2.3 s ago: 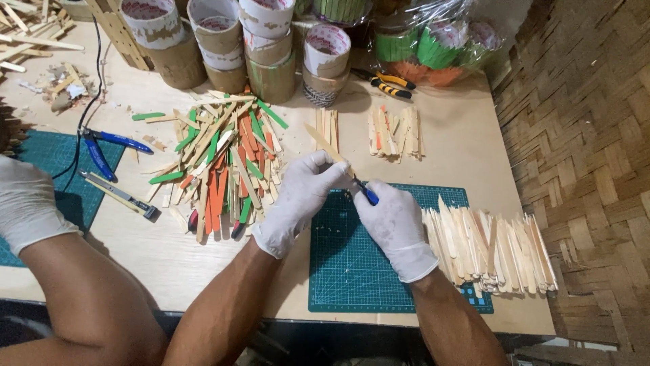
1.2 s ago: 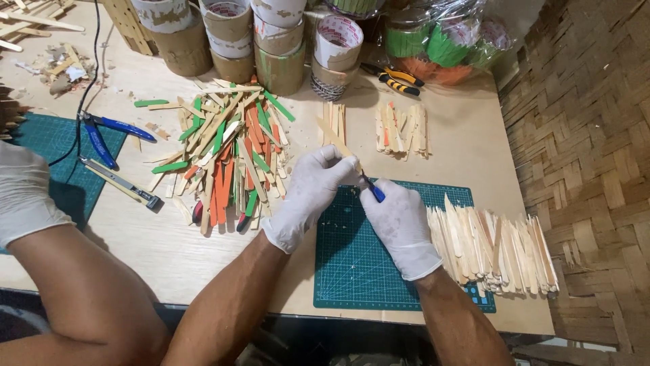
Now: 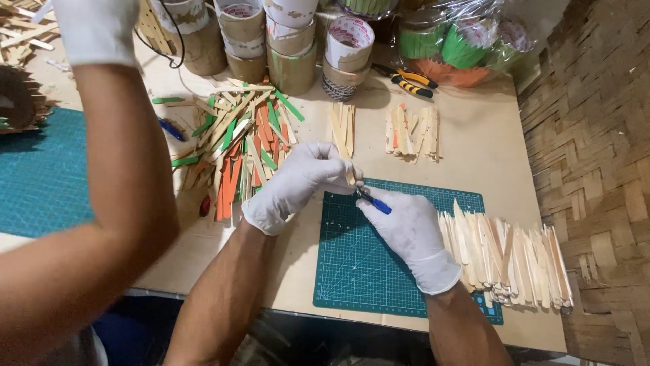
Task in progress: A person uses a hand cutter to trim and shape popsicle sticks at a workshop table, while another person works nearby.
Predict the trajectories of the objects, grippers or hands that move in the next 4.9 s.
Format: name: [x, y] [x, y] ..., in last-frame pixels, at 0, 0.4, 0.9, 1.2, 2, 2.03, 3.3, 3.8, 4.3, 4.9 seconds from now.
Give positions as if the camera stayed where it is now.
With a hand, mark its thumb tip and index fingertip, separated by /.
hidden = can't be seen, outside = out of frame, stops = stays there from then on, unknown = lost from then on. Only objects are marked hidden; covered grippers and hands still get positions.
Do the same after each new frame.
left hand: [348, 167]/[337, 170] [347, 168]/[336, 170] [348, 177]/[341, 176] [347, 183]/[342, 179] [353, 185]/[347, 182] [353, 185]/[348, 182] [355, 184]/[347, 184] [350, 182]/[343, 184] [352, 183]/[346, 182] [350, 176]/[344, 180]
right hand: [360, 199]/[363, 188] [358, 199]/[360, 189] [357, 206]/[360, 194] [358, 209]/[360, 196] [353, 210]/[359, 202] [353, 210]/[359, 202] [346, 215]/[361, 209] [337, 246]/[357, 197] [351, 202]/[371, 200] [355, 198]/[372, 202]

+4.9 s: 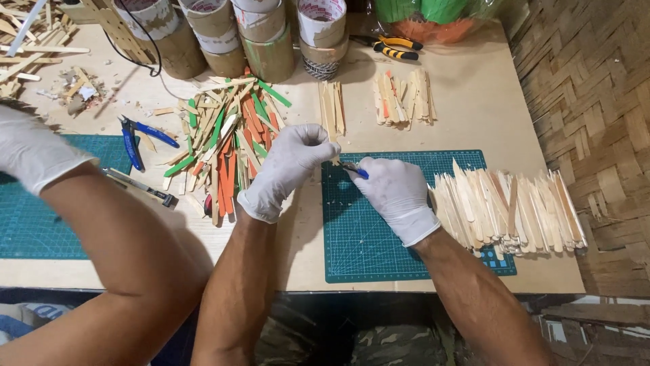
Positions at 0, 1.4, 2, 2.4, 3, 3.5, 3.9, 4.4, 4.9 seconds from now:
blue-handled hand cutter: [356, 171] [383, 149] [398, 139] [399, 140] [376, 146] [368, 155] [372, 150] [393, 142] [395, 139]
pointed plain popsicle stick: [332, 137] [333, 123] [353, 130] [355, 147] [326, 123] [334, 137] [339, 129] [308, 119] [318, 109]
left hand: [337, 150]/[332, 155] [351, 140]/[345, 144] [343, 136]/[335, 140] [353, 158]/[357, 151] [330, 125]/[332, 105] [328, 117]/[341, 95] [348, 131]/[345, 126] [314, 128]/[303, 112] [319, 115]/[314, 108]
right hand: [347, 172]/[366, 173] [363, 148]/[362, 149] [367, 140]/[373, 152] [373, 140]/[374, 154] [357, 157]/[357, 153] [337, 173]/[344, 166] [344, 167]/[349, 157] [399, 124]/[378, 125] [396, 115]/[384, 125]

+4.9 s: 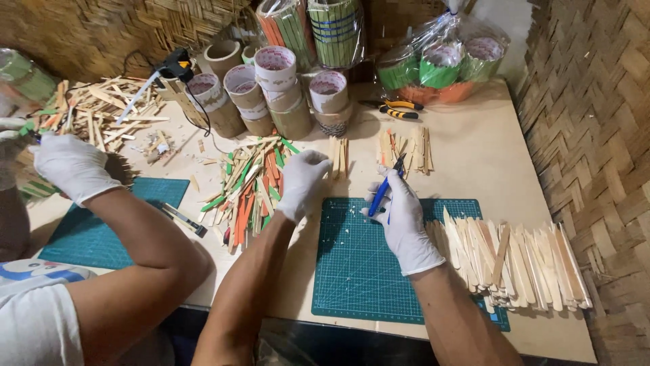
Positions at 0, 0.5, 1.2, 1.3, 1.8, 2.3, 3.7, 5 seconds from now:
blue-handled hand cutter: [387, 185] [386, 184] [378, 186] [378, 188] [384, 185] [395, 181] [473, 184] [494, 258]
narrow plain popsicle stick: hidden hidden hidden hidden hidden [291, 175] [337, 239] [320, 243]
left hand: [331, 166]/[328, 160] [337, 160]/[330, 158] [282, 202]/[262, 203] [276, 204]/[262, 204] [257, 194]/[251, 186] [299, 179]/[293, 172] [339, 244]/[338, 236] [402, 204]/[385, 212]
right hand: [385, 165]/[379, 173] [385, 168]/[377, 173] [364, 179]/[365, 186] [365, 180]/[365, 186] [369, 176]/[371, 183] [380, 173]/[383, 179] [449, 178]/[449, 176] [482, 258]/[490, 256]

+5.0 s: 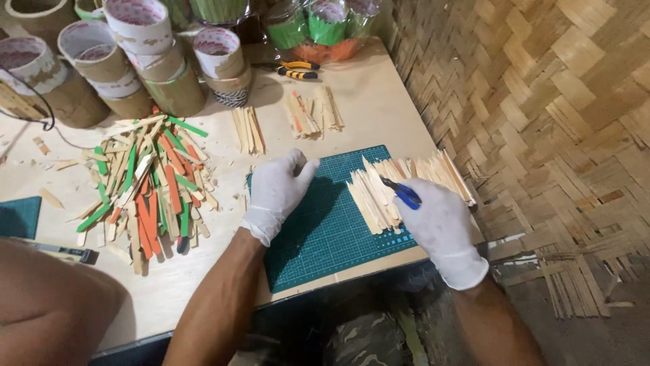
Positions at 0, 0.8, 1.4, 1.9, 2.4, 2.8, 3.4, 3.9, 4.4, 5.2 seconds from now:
blue-handled hand cutter: [403, 192] [394, 194] [413, 235] [462, 341] [427, 231] [405, 225] [426, 211] [434, 206] [424, 221] [402, 231]
pale tapered popsicle stick: hidden hidden hidden hidden hidden [379, 213] [382, 211] [386, 201] [336, 173] [313, 161]
pale wooden popsicle stick: hidden hidden hidden hidden hidden hidden hidden [400, 204] [381, 196] hidden
left hand: [317, 164]/[302, 176] [314, 171]/[316, 161] [360, 201]/[371, 197] [365, 204]/[366, 204] [361, 199]/[361, 201] [368, 203]/[365, 200] [376, 218]/[372, 211] [374, 201]/[372, 197] [340, 165]/[337, 164] [318, 159]/[315, 157]
right hand: [395, 195]/[400, 192] [378, 199]/[387, 196] unknown

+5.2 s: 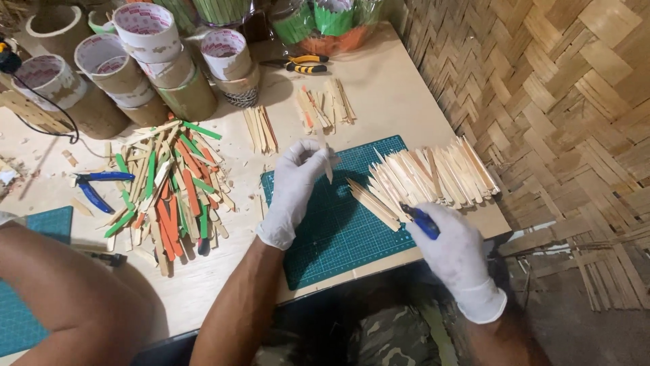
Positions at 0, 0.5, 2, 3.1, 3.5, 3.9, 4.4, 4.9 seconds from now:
blue-handled hand cutter: [421, 221] [426, 226] [374, 152] [302, 159] [297, 164] stops
pale tapered popsicle stick: [324, 155] [350, 197] [328, 137] [242, 117] [241, 120] [246, 121] stops
left hand: [329, 152]/[326, 150] [351, 198]/[344, 192] [319, 153]/[321, 142] [264, 135]/[263, 140] [268, 137]/[266, 144] [267, 138]/[268, 145] stops
right hand: [409, 222]/[416, 207] [409, 228]/[423, 217] [339, 170]/[350, 160] [288, 157]/[296, 164] [283, 165]/[290, 160] [288, 167]/[293, 158] [289, 168]/[292, 158] [294, 170]/[295, 162]

